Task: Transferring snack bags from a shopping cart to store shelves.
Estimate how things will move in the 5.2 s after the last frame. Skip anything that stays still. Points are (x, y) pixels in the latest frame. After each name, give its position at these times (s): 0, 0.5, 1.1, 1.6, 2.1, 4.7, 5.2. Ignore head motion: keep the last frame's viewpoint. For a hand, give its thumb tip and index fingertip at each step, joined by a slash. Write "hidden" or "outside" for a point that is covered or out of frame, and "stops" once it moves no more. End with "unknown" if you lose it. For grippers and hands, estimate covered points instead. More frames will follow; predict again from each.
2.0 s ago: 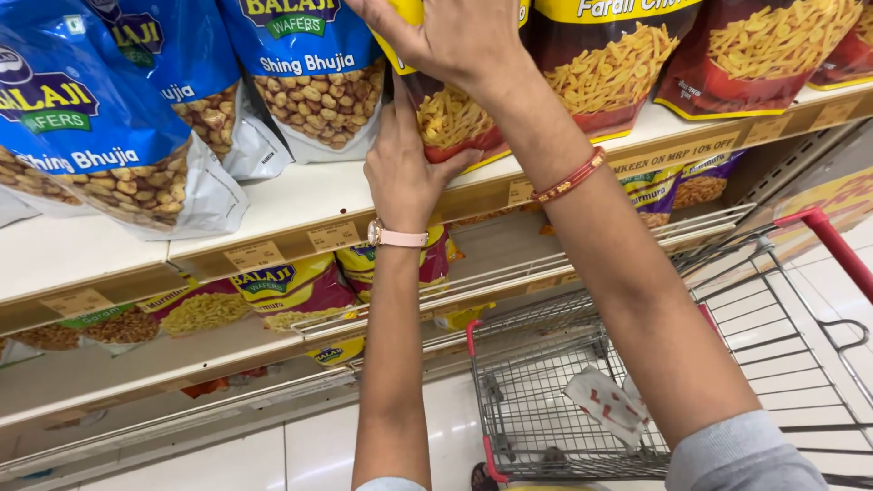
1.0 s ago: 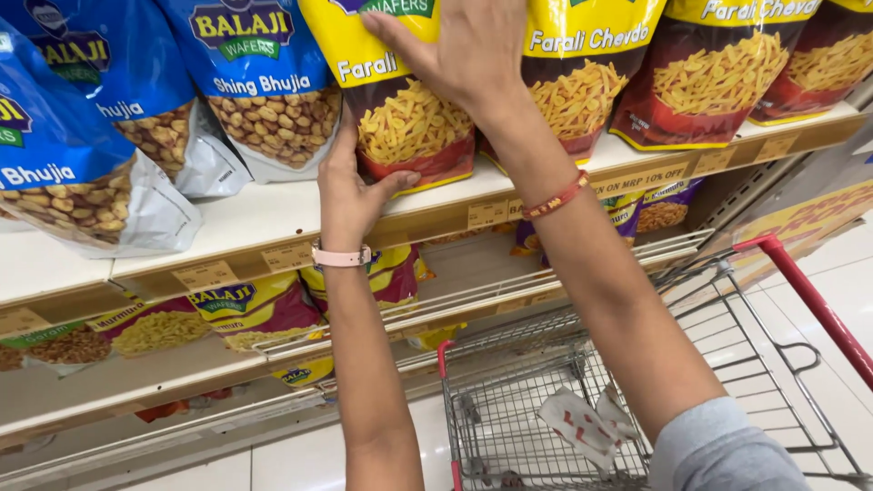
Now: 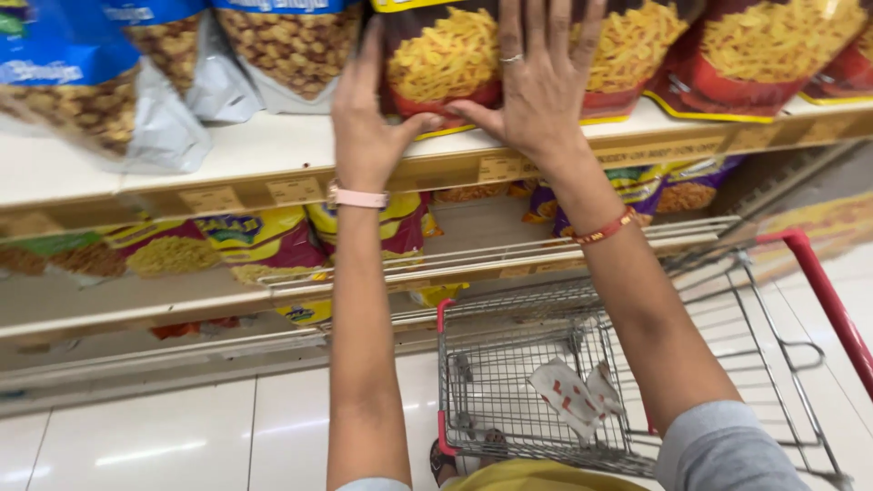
yellow and red Farali Chevdo bag: (439, 48) (428, 58) (423, 58) (421, 92) (431, 139) hidden hidden
left hand: (445, 124)/(373, 25) (424, 109)/(359, 30) (407, 112)/(368, 39) (395, 110)/(356, 45) (427, 152)/(386, 119) unknown
right hand: (453, 104)/outside (444, 111)/(498, 1) (438, 119)/(483, 27) (466, 127)/(496, 63) (493, 173)/(507, 136) unknown

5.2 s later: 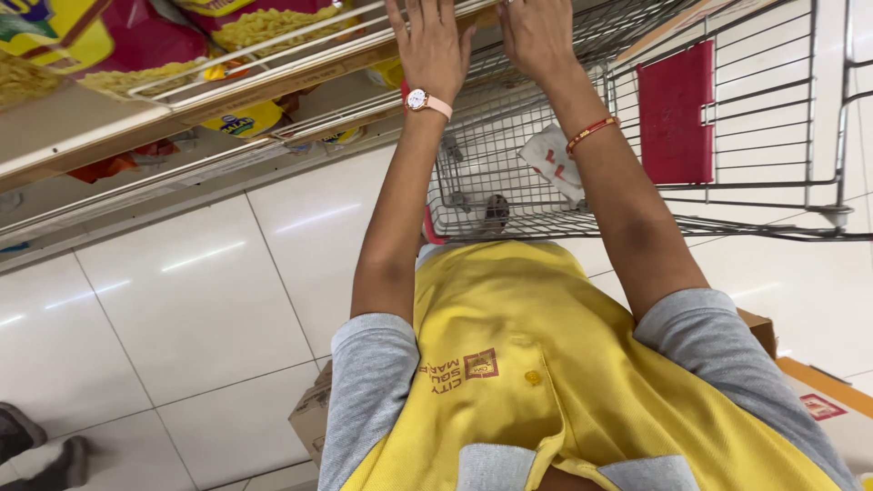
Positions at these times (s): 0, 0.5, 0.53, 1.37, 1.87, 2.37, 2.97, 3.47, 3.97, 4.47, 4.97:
pair of yellow and purple Sev Murmura bags: hidden hidden hidden hidden outside outside outside outside outside (587, 128) (576, 143)
left hand: (471, 22)/outside (502, 7)/outside (506, 8)/outside outside outside outside outside outside (539, 98)/(504, 47) (522, 146)/(511, 126) (519, 147)/(511, 145)
right hand: (503, 6)/(504, 4) (533, 1)/outside (536, 0)/outside unknown

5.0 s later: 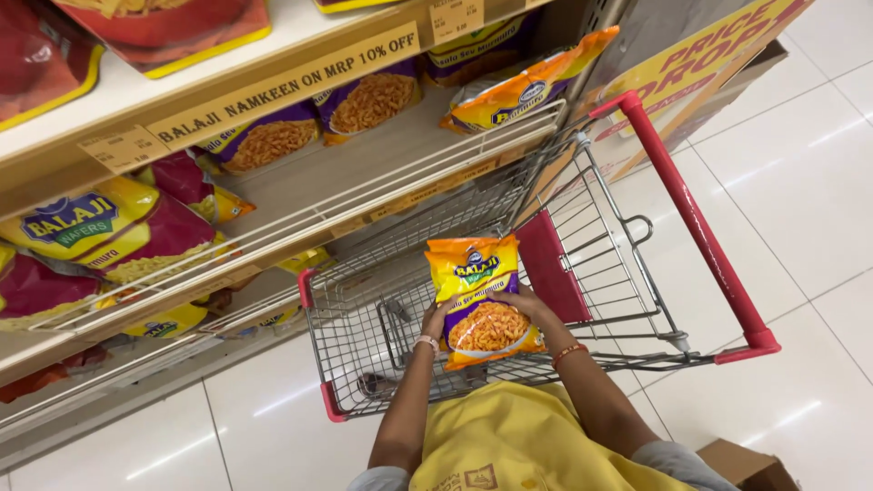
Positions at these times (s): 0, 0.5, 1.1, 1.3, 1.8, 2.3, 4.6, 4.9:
bunch of yellow and purple Sev Murmura bags: (525, 90) (525, 90) (525, 90) (525, 90) (525, 47) (519, 51) hidden hidden
left hand: (456, 296)/(452, 293) (469, 303)/(471, 296) (466, 286)/(446, 278) (479, 207)/(456, 190) (502, 97)/(463, 57) (463, 82)/(438, 49) unknown
right hand: (488, 294)/(494, 288) (494, 296)/(499, 293) (512, 265)/(518, 260) (530, 183)/(535, 177) (545, 60)/(571, 34) (542, 62)/(566, 34) unknown

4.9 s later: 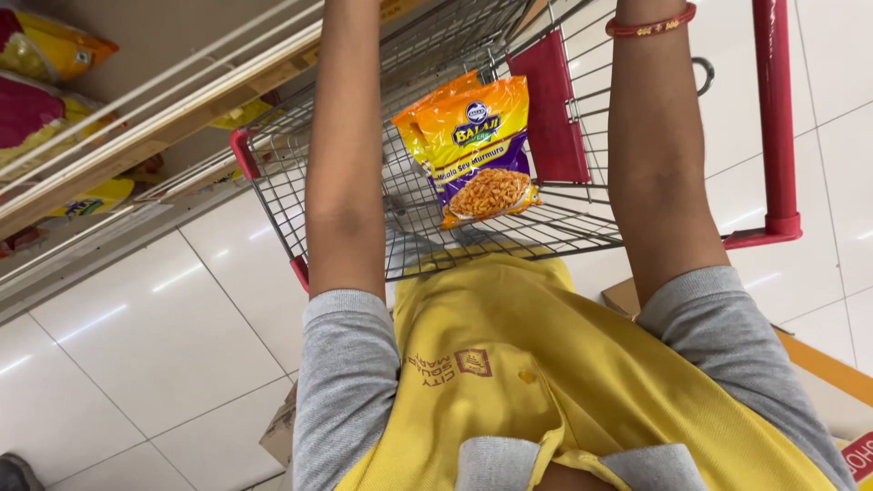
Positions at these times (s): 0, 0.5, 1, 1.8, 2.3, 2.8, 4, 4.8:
bunch of yellow and purple Sev Murmura bags: hidden hidden outside (487, 125) (478, 144) (474, 137) (457, 111) (457, 111)

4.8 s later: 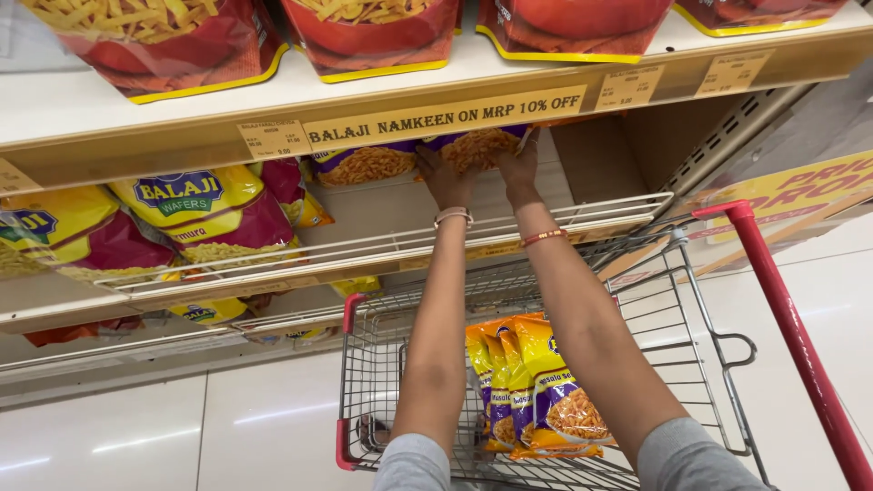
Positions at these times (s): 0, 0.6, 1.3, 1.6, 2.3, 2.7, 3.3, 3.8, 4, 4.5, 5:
pair of yellow and purple Sev Murmura bags: (494, 386) (494, 386) (494, 386) (494, 386) (494, 386) (494, 386) (494, 386) (534, 421) (534, 416) (478, 406) (478, 406)
yellow and purple Sev Murmura bag: (477, 147) (485, 157) (495, 197) (512, 295) (483, 423) (452, 428) (435, 416) (446, 417) (433, 416) stops
white cloth with red print: hidden hidden hidden hidden hidden hidden hidden hidden hidden (486, 396) (470, 384)
left hand: (482, 161)/(422, 145) (477, 171)/(423, 164) (480, 211)/(452, 206) (493, 311)/(470, 298) (464, 433)/(455, 428) (429, 457)/(422, 448) (431, 479)/(425, 436) outside/(440, 443) (493, 478)/(481, 430) (476, 408)/(474, 385) (433, 377)/(434, 373)
right hand: (494, 147)/(537, 124) (513, 158)/(522, 142) (544, 211)/(555, 196) (562, 308)/(575, 289) (515, 449)/(522, 432) (480, 459)/(480, 447) (471, 454)/(467, 441) (481, 438)/(489, 439) (494, 429)/(497, 429) (519, 428)/(531, 425) (524, 381)/(513, 369)

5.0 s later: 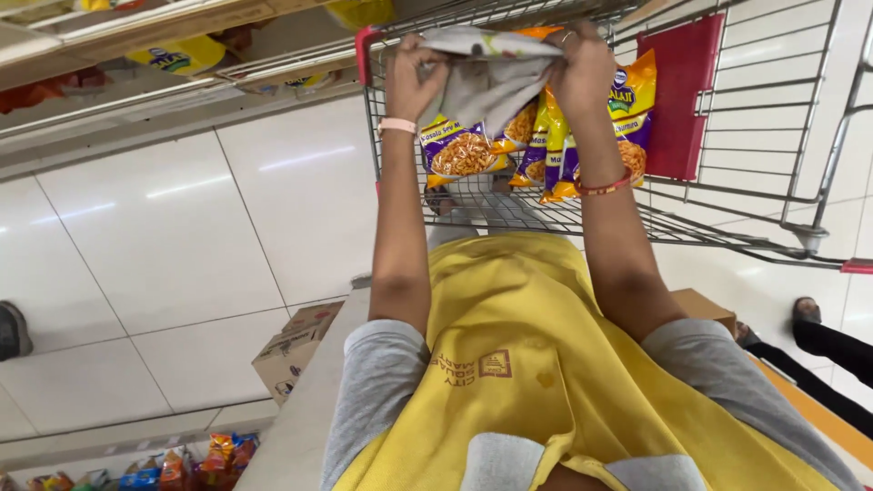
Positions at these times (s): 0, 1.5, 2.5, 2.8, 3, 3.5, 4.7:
white cloth with red print: (491, 75) (441, 4) outside outside outside outside hidden
left hand: (443, 69)/(444, 63) (449, 38)/outside outside outside outside outside (431, 14)/outside
right hand: (562, 56)/(550, 38) (506, 4)/outside outside outside outside outside outside

